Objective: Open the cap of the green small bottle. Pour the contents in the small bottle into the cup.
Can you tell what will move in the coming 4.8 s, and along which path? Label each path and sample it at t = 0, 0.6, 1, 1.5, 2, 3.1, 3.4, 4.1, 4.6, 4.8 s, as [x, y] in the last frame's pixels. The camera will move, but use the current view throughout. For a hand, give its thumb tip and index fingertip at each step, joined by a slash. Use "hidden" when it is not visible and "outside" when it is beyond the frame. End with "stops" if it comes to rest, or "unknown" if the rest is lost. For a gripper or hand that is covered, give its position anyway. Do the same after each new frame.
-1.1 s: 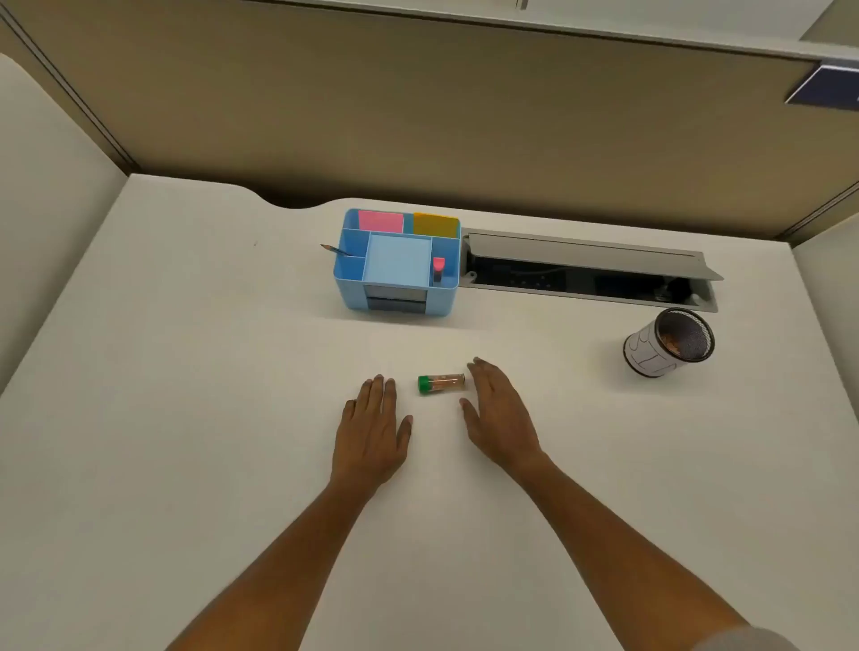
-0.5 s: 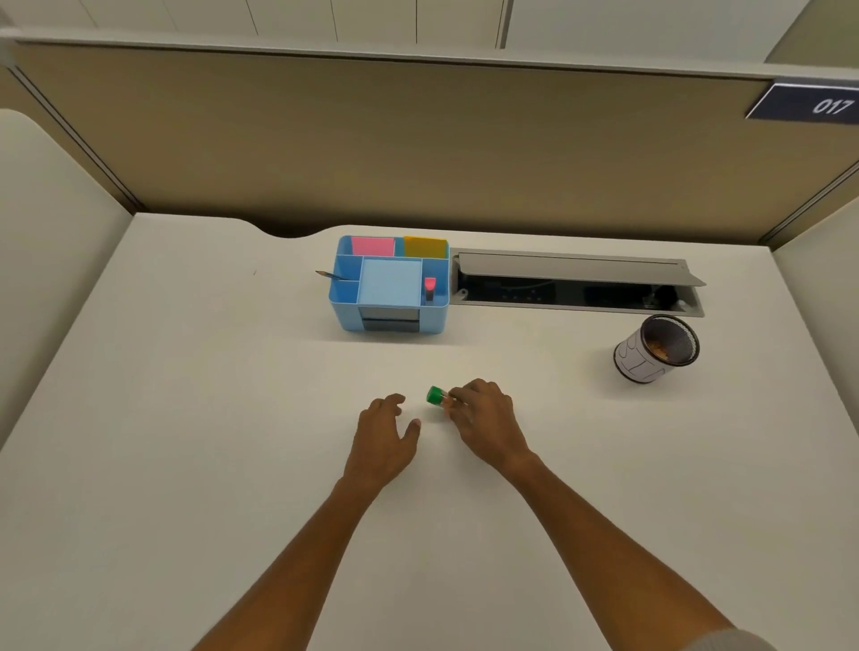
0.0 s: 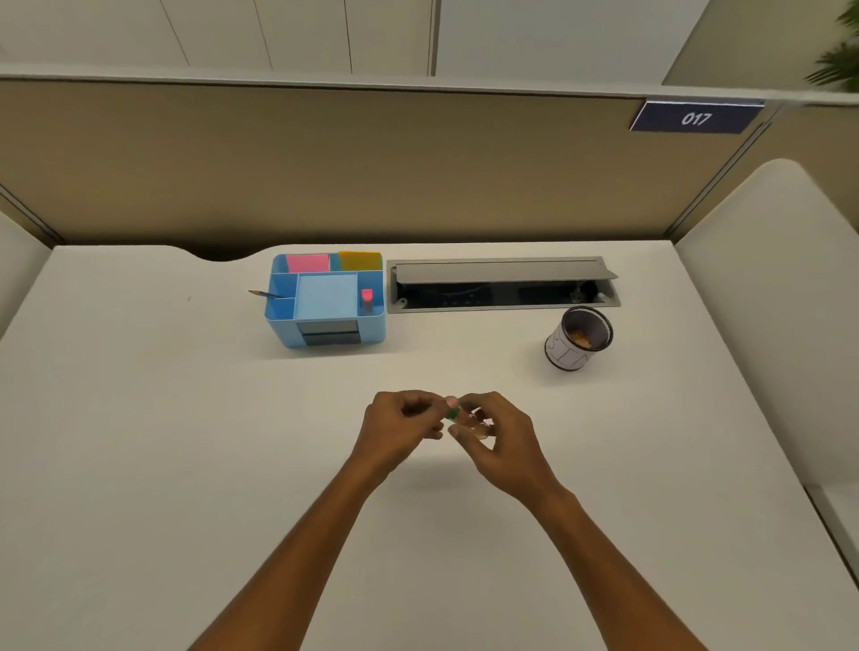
small clear bottle: [470, 421] [499, 450] [503, 444] [513, 428] [537, 398] [620, 334] [611, 329] [616, 332] stops
green bottle cap: [452, 412] [468, 413] [479, 413] [492, 413] [456, 388] [423, 397] stops
left hand: [451, 398]/[452, 405] [488, 421]/[493, 437] [495, 416]/[502, 436] [484, 407]/[495, 411] [462, 400]/[456, 384] [487, 379]/[465, 347] [509, 379]/[493, 341] [505, 386]/[489, 351] stops
right hand: [454, 427]/[457, 408] [483, 438]/[473, 442] [487, 434]/[484, 430] [501, 433]/[511, 419] [535, 403]/[532, 387] [615, 337]/[646, 300] [613, 330]/[608, 315] [617, 333]/[616, 313] [620, 340]/[631, 311] [617, 343]/[623, 327]

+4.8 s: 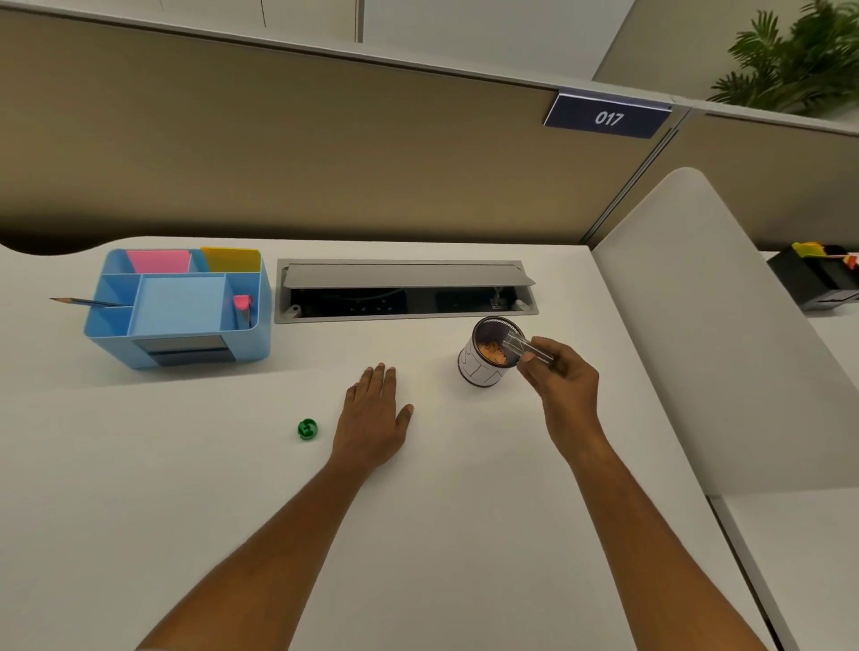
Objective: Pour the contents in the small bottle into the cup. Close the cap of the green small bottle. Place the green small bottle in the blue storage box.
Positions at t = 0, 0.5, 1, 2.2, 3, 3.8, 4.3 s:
small clear bottle: [526, 349] [429, 382] [372, 424] [248, 516] [222, 483] [195, 300] [184, 307]
green bottle cap: [307, 430] [307, 430] [308, 430] [211, 515] hidden [166, 299] [157, 308]
left hand: [406, 402]/[388, 366] [331, 440]/[297, 399] [316, 444]/[307, 423] [189, 517]/[212, 493] [184, 477]/[202, 459] [143, 405]/[120, 369] [174, 425]/[151, 398]
right hand: [525, 359]/[532, 341] [432, 396]/[432, 377] [372, 437]/[374, 416] [248, 523]/[247, 491] [231, 478]/[228, 465] [200, 303]/[208, 282] [190, 316]/[196, 293]

